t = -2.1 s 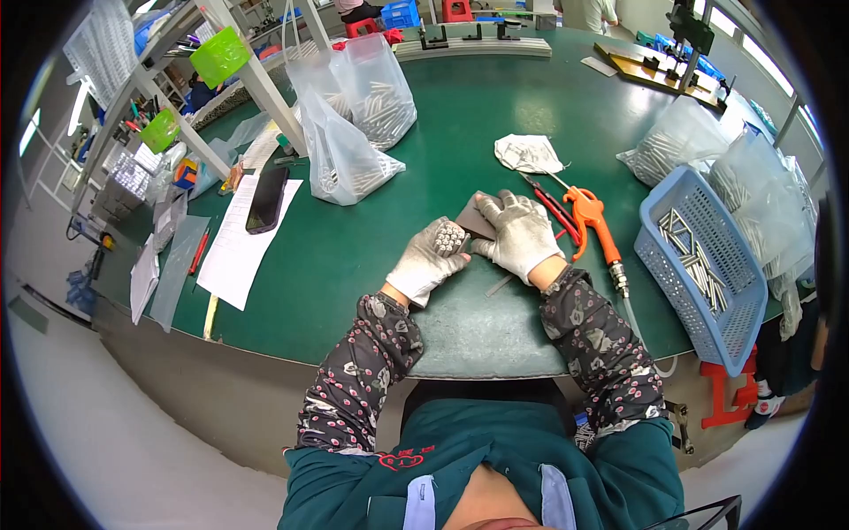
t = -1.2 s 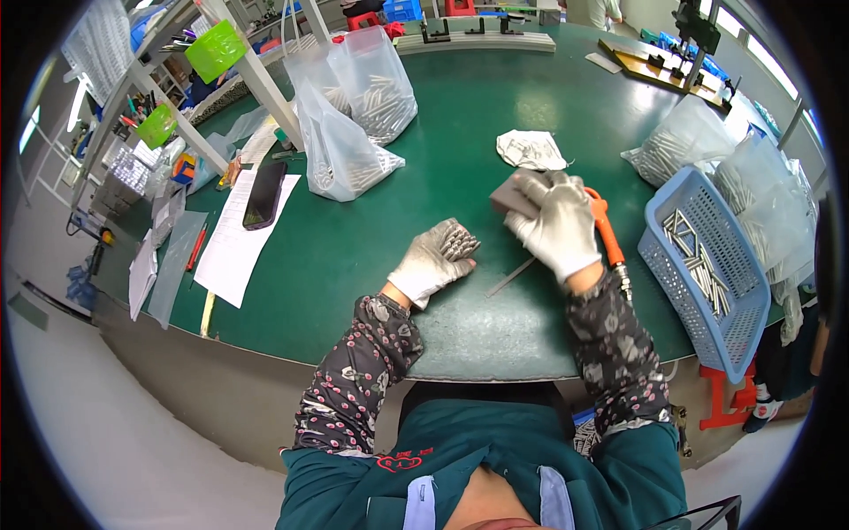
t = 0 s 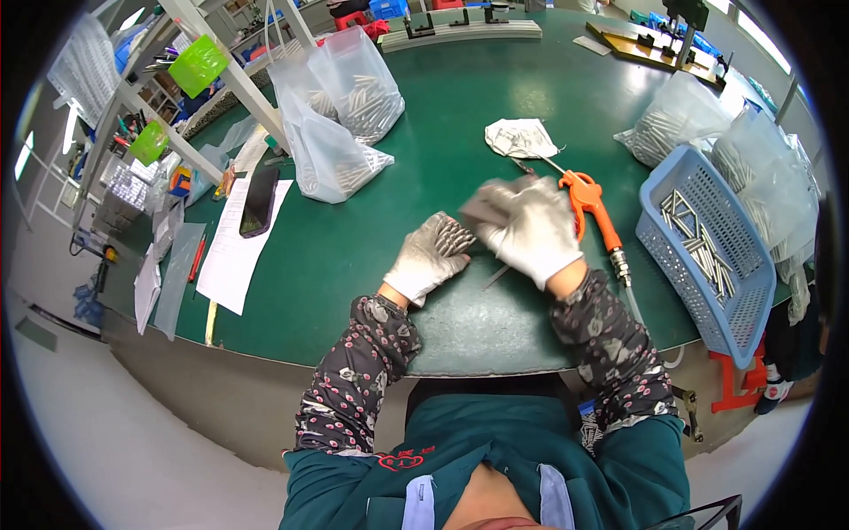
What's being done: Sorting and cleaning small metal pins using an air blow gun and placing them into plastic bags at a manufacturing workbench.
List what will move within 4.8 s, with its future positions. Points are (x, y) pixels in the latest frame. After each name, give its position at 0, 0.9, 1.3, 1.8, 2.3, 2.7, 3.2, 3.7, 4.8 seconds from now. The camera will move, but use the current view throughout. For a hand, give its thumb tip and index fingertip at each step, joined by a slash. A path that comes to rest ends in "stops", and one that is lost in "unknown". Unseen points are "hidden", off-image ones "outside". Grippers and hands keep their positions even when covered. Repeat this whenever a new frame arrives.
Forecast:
bundle of small metal pins: (452, 237) (440, 239) (438, 237) (429, 237) (439, 239) (437, 241) (440, 234) (443, 235) (445, 239)
gray-brown sanding block: (488, 207) (479, 224) (507, 196) (506, 198) (480, 217) (474, 215) (488, 184) (489, 177) (477, 196)
left hand: (466, 261)/(457, 223) (467, 259)/(459, 230) (460, 256)/(447, 231) (454, 257)/(442, 237) (461, 256)/(445, 229) (453, 252)/(438, 220) (458, 244)/(436, 201) (462, 256)/(435, 200) (463, 259)/(418, 190)
right hand: (493, 224)/(494, 203) (483, 238)/(482, 207) (495, 222)/(504, 182) (500, 221)/(507, 183) (479, 247)/(479, 202) (473, 243)/(480, 199) (487, 201)/(491, 169) (490, 195)/(491, 160) (474, 189)/(468, 182)

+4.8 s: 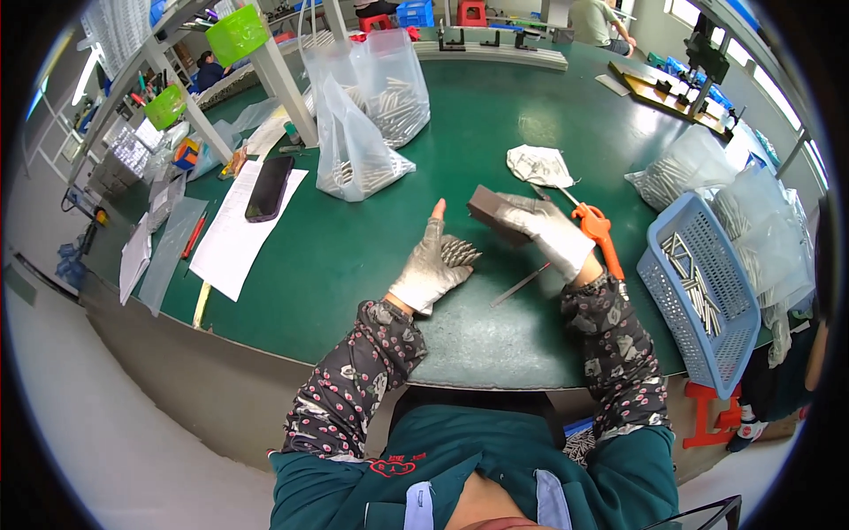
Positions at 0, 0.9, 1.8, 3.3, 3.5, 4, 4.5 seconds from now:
gray-brown sanding block: (499, 215) (488, 218) (504, 210) (506, 220) (465, 249) (553, 181) (615, 195)
right hand: (499, 207)/(490, 200) (487, 239)/(493, 201) (498, 226)/(503, 198) (503, 239)/(506, 207) (479, 258)/(479, 219) (550, 186)/(560, 174) (593, 223)/(605, 201)

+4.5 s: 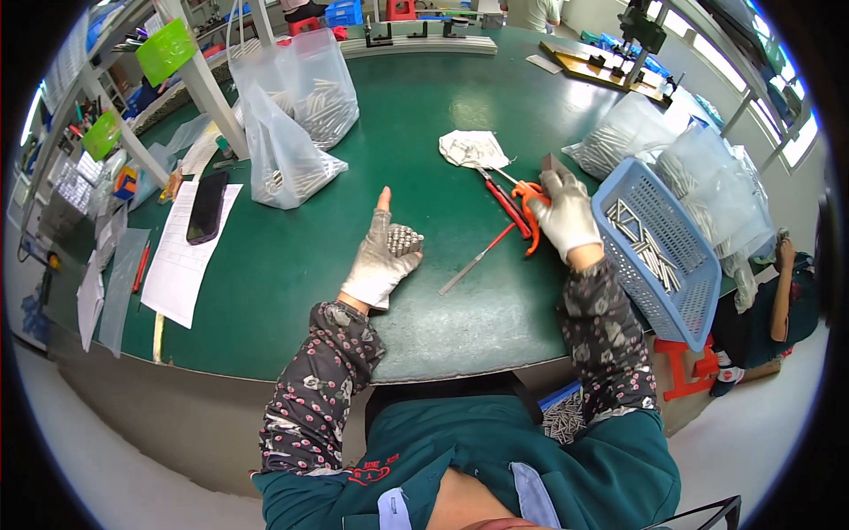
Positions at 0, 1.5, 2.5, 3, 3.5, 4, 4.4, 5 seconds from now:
bundle of small metal pins: (403, 241) (419, 239) stops
orange air blow gun: (533, 205) (565, 324) (534, 269) (534, 268) (550, 264) (543, 262) (537, 263) (522, 249)
left hand: (422, 261)/(386, 189) (430, 259)/(426, 209) (431, 255)/(428, 237) (434, 258)/(428, 238) (433, 257)/(425, 239) (432, 260)/(428, 239) (432, 260)/(427, 237) (431, 260)/(420, 218)
right hand: (536, 200)/(545, 177) (556, 352)/(551, 340) (524, 296)/(548, 280) (523, 298)/(547, 280) (538, 295)/(560, 281) (533, 290)/(556, 276) (526, 294)/(550, 278) (512, 281)/(540, 268)

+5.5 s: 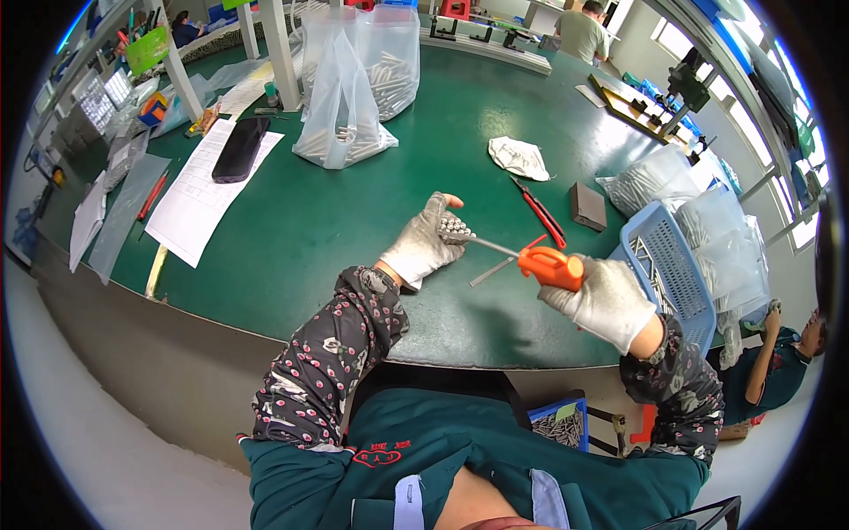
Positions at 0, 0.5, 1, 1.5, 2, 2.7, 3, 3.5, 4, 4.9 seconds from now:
orange air blow gun: (553, 268) (555, 272) (560, 273) (559, 258) (557, 252) (578, 262) (569, 251) (574, 262) (583, 234) (558, 245)
right hand: (544, 288)/(566, 280) (547, 295)/(567, 287) (553, 292)/(573, 285) (550, 284)/(569, 278) (548, 279)/(570, 273) (566, 288)/(577, 280) (562, 275)/(576, 274) (560, 288)/(572, 284) (564, 252)/(564, 264) (454, 240)/(451, 224)

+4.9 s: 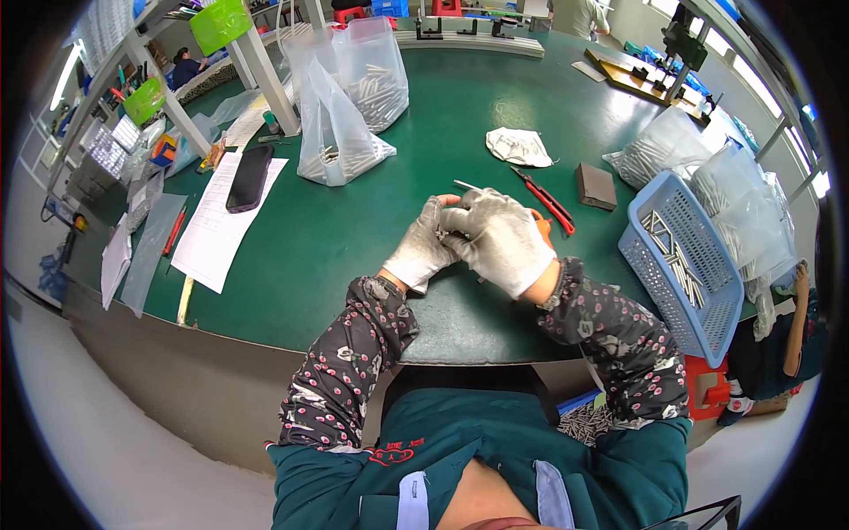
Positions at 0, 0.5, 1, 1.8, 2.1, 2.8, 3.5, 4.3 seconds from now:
red-handled pliers: (545, 199) (545, 199) (545, 199) (541, 192) (540, 191) (514, 234) (508, 234) (500, 234)
left hand: (471, 243)/(462, 200) (475, 250)/(445, 182) (472, 247)/(456, 192) (461, 241)/(454, 222) (462, 243)/(456, 224) (462, 248)/(459, 228) unknown
right hand: (455, 241)/(450, 226) (451, 243)/(443, 229) (455, 228)/(453, 218) (511, 186)/(514, 176) (540, 199)/(552, 189) (506, 242)/(507, 222) unknown

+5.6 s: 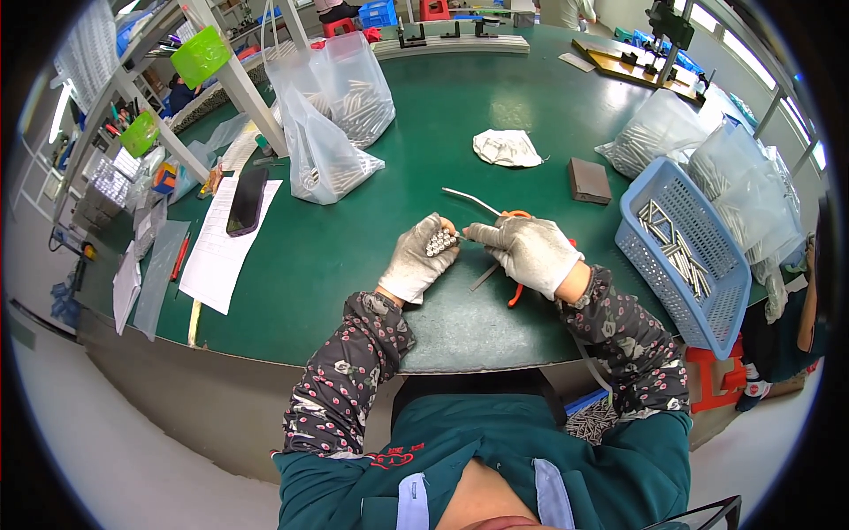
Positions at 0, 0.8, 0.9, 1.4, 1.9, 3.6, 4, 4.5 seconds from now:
red-handled pliers: (492, 240) (497, 241) (495, 240) (492, 240) (491, 239) (493, 240) (493, 241) (511, 232)
right hand: (493, 249)/(473, 232) (495, 248)/(477, 232) (494, 249)/(476, 232) (494, 248)/(472, 231) (496, 250)/(468, 231) (494, 250)/(472, 233) (496, 250)/(469, 232) (511, 237)/(485, 222)

